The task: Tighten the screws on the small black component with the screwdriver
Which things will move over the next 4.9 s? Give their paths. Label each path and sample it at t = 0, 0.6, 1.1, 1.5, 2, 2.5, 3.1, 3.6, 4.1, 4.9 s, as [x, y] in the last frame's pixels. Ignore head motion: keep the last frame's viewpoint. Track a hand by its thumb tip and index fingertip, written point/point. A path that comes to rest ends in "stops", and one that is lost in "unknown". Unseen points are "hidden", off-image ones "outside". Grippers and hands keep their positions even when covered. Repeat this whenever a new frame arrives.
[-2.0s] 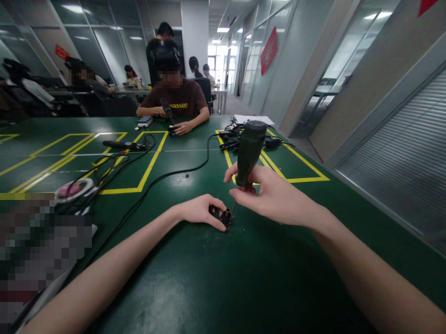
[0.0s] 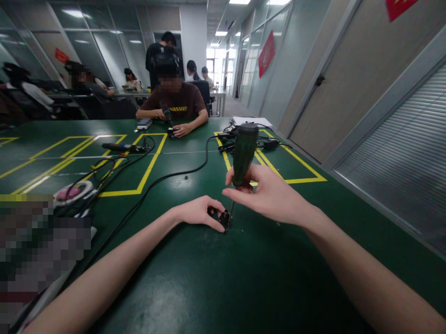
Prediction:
green-handled screwdriver: [240, 173] [243, 173] [243, 173] [249, 171] [249, 170] [245, 173] [242, 165] stops
right hand: [228, 192]/[228, 189] [232, 194]/[226, 184] [224, 189]/[230, 183] [229, 180]/[234, 180] [232, 181]/[242, 177] [231, 186]/[234, 156] [237, 188]/[250, 122] [244, 164]/[247, 126] [244, 163]/[248, 129] [244, 163]/[258, 133]

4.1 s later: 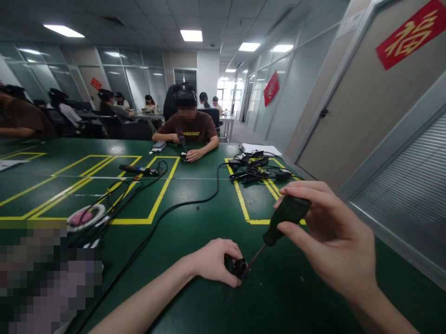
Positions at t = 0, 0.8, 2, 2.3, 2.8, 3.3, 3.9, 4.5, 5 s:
left hand: [239, 291]/[246, 275] [241, 290]/[248, 276] [242, 289]/[247, 276] [242, 289]/[247, 275] [241, 289]/[247, 275] [241, 288]/[247, 274] [243, 292]/[247, 274] [240, 283]/[244, 265] [238, 276]/[243, 267]
right hand: [274, 219]/[283, 192] [276, 221]/[293, 196] [276, 210]/[279, 193] [279, 211]/[283, 194] [282, 211]/[286, 195] [265, 218]/[286, 195] [272, 218]/[294, 200] [279, 215]/[295, 204] [277, 215]/[296, 203]

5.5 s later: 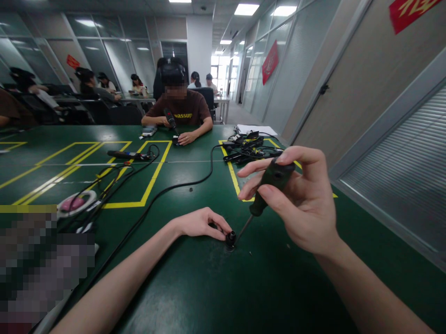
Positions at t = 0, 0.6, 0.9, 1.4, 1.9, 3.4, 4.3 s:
left hand: [229, 243]/[234, 240] [228, 243]/[234, 237] [227, 243]/[234, 237] [228, 247]/[234, 238] [227, 253]/[233, 238] stops
right hand: [260, 185]/[280, 171] [259, 185]/[278, 169] [258, 186]/[276, 169] [266, 185]/[269, 166] [261, 188]/[269, 170] [258, 195]/[268, 172] [262, 191]/[268, 167]

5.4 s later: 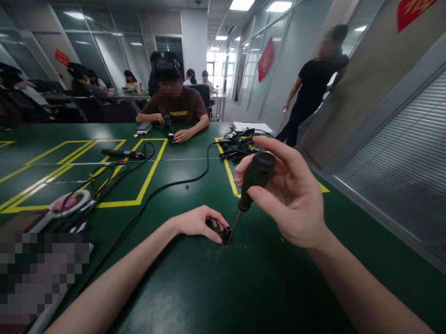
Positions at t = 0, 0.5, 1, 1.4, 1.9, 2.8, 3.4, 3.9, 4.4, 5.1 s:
right hand: [248, 188]/[253, 147] [247, 192]/[255, 159] [244, 191]/[252, 156] [256, 190]/[256, 152] [247, 190]/[250, 154] [252, 185]/[251, 157] [256, 185]/[254, 157] [255, 186]/[253, 159] [247, 189]/[252, 159] [247, 190]/[251, 157]

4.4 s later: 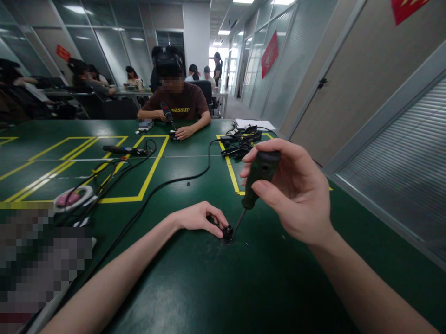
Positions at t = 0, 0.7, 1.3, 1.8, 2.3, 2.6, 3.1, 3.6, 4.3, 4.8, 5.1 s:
left hand: [225, 241]/[228, 232] [224, 245]/[228, 233] [224, 244]/[222, 233] [224, 243]/[223, 233] [224, 242]/[225, 232] [223, 245]/[226, 233] [224, 249]/[228, 232] [225, 252]/[229, 234] [237, 258]/[223, 234] [235, 248]/[217, 237] [234, 244]/[218, 237]
right hand: [250, 185]/[256, 154] [251, 186]/[255, 152] [246, 187]/[252, 144] [248, 189]/[256, 154] [254, 184]/[255, 142] [249, 188]/[258, 154] [259, 182]/[261, 157] [256, 182]/[263, 141] [258, 181]/[266, 146] [252, 179]/[262, 154] [259, 180]/[261, 152]

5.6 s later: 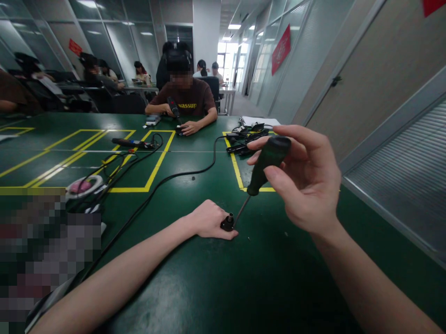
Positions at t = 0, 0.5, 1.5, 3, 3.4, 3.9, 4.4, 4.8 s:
green-handled screwdriver: [257, 180] [262, 176] [276, 161] [275, 170] stops
small black component: [227, 223] [225, 223] [219, 204] stops
left hand: [236, 234]/[219, 229] [230, 232]/[216, 229] [222, 215]/[215, 211] [223, 213]/[213, 213] [222, 215]/[213, 213] [221, 215]/[212, 214] [222, 215]/[220, 212] [223, 215]/[218, 216]
right hand: [262, 170]/[270, 138] [263, 162]/[280, 140] [285, 142]/[292, 133] [278, 156]/[282, 154] [277, 153]/[285, 160] [275, 155]/[285, 161] [275, 150]/[287, 160] [275, 154]/[285, 158]

